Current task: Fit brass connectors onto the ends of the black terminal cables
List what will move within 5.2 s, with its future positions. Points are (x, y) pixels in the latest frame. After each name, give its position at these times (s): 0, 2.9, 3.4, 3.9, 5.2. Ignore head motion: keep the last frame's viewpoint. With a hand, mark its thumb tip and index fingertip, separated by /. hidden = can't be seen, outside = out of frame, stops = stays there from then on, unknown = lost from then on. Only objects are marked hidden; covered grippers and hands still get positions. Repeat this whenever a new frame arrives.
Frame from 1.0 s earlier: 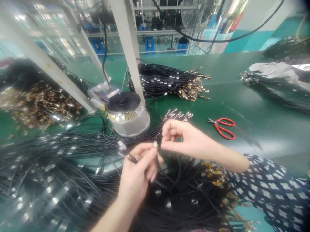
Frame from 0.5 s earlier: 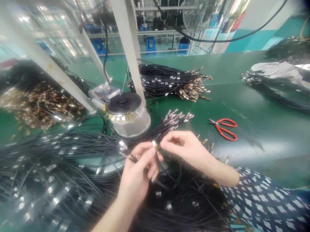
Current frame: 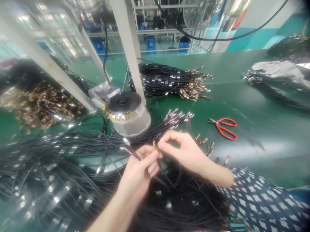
black cable with metal connector: (158, 161) (171, 161) (191, 157) (166, 156) hidden
few black cables with metal connectors: (136, 155) (148, 153) (145, 168) hidden (152, 164)
left hand: (161, 151)/(156, 156) (161, 151)/(163, 158) (168, 172)/(170, 181) unknown
right hand: (158, 144)/(161, 151) (177, 164)/(179, 169) (204, 147)/(199, 147) (177, 162)/(177, 161) (150, 151)/(148, 153)

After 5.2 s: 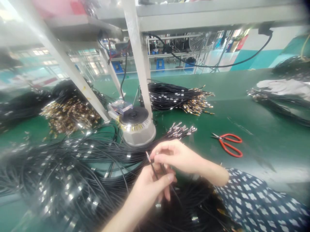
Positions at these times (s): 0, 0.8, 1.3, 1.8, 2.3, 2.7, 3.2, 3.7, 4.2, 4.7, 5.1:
few black cables with metal connectors: (155, 171) (141, 166) (136, 167) (135, 166) (135, 167) (136, 167) (138, 166) (145, 166) (145, 168) (141, 175) (141, 176)
black cable with metal connector: (170, 184) (167, 174) (158, 172) (158, 173) (158, 174) (157, 173) (160, 173) (164, 174) (165, 176) stops
left hand: (177, 173)/(174, 179) (164, 163)/(164, 163) (157, 160)/(157, 164) (158, 161)/(156, 165) (158, 161)/(157, 166) (158, 161)/(156, 166) (160, 161)/(159, 164) (171, 163)/(165, 166) (169, 163)/(165, 160) (169, 169)/(163, 163) (168, 169)/(161, 163)
right hand: (153, 158)/(151, 160) (156, 153)/(157, 157) (138, 126)/(140, 133) (136, 126)/(139, 127) (137, 127)/(138, 123) (131, 130)/(134, 123) (160, 134)/(159, 142) (170, 155)/(178, 170) (172, 158)/(174, 163) (168, 166)/(172, 169) (166, 167)/(172, 170)

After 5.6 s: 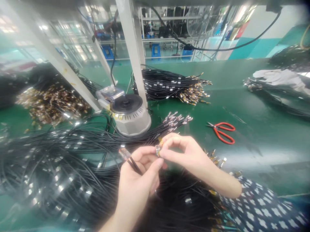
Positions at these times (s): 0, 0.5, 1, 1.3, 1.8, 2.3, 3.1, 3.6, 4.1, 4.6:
few black cables with metal connectors: (134, 166) (132, 159) (136, 161) (137, 160) (137, 163) (147, 158) (130, 159) (134, 157) (136, 161) (136, 163)
left hand: (163, 157)/(157, 152) (156, 150)/(155, 152) (162, 155)/(159, 164) (163, 156)/(159, 160) (165, 164)/(162, 170) (167, 155)/(170, 161) (153, 151)/(152, 151) (157, 151)/(152, 156) (155, 153)/(148, 144) (155, 156)/(152, 147)
right hand: (160, 154)/(165, 158) (160, 151)/(163, 158) (159, 151)/(162, 159) (159, 150)/(161, 157) (157, 158)/(160, 161) (145, 142)/(145, 144) (160, 139)/(163, 146) (157, 148)/(156, 149) (156, 148)/(160, 151) (154, 150)/(158, 153)

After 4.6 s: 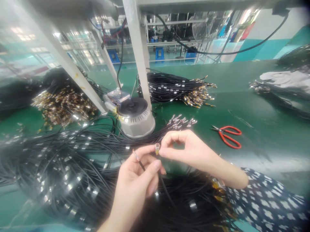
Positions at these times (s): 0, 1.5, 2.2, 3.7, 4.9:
few black cables with metal connectors: (141, 165) (141, 159) (139, 161) (151, 164) (157, 165)
black cable with metal connector: (161, 175) (160, 175) (159, 176) (195, 177) (207, 180)
left hand: (160, 159)/(157, 149) (161, 156)/(154, 162) (161, 157)/(160, 165) (158, 158)/(159, 158) (161, 160)/(156, 151)
right hand: (160, 153)/(164, 155) (159, 142)/(158, 149) (154, 152)/(160, 156) (165, 143)/(160, 141) (161, 157)/(164, 161)

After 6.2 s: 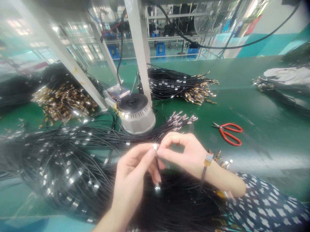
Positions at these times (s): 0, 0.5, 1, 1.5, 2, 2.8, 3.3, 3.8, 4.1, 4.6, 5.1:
few black cables with metal connectors: (157, 162) (158, 163) (158, 163) (191, 215) (182, 176) hidden hidden hidden hidden hidden hidden
bundle of black cables with silver connectors: (155, 134) (155, 134) (155, 134) (155, 134) (155, 134) (155, 134) (151, 139) (152, 137) (157, 132) (166, 141) (188, 140)
left hand: (154, 151)/(157, 148) (163, 155)/(158, 160) (166, 159)/(161, 163) (195, 219)/(196, 216) (192, 182)/(195, 189) (159, 188)/(157, 187) (139, 156)/(139, 151) (135, 154)/(133, 153) (131, 157)/(130, 153) (145, 136)/(153, 132) (164, 118)/(167, 119)
right hand: (158, 152)/(162, 157) (159, 150)/(160, 156) (159, 152)/(162, 157) (194, 218)/(188, 205) (212, 159)/(210, 169) (192, 217)/(183, 179) (185, 195)/(179, 181) (167, 164)/(161, 153) (155, 157)/(147, 141) (146, 150)/(151, 137) (144, 176)/(149, 173)

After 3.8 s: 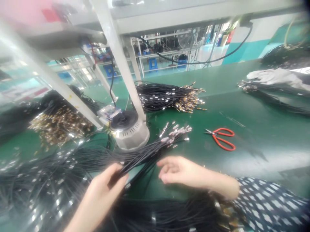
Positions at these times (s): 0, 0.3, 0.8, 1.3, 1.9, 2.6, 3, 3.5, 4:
bundle of black cables with silver connectors: (138, 157) (136, 155) (146, 162) (159, 163) (153, 144) (130, 144) (124, 148) (128, 153) (119, 158)
left hand: (129, 174)/(127, 173) (124, 178)/(124, 173) (136, 154)/(145, 148) (151, 136)/(156, 135) (160, 145)/(158, 145) (146, 143)/(145, 141) (143, 148)/(142, 156) (150, 157)/(149, 158) (139, 151)/(140, 165)
right hand: (160, 181)/(156, 169) (143, 177)/(138, 159) (135, 170)/(142, 155) (134, 199)/(140, 195) (138, 187)/(136, 177) (141, 159)/(144, 153) (142, 155)/(151, 157) (141, 158)/(153, 150) (139, 171)/(152, 160)

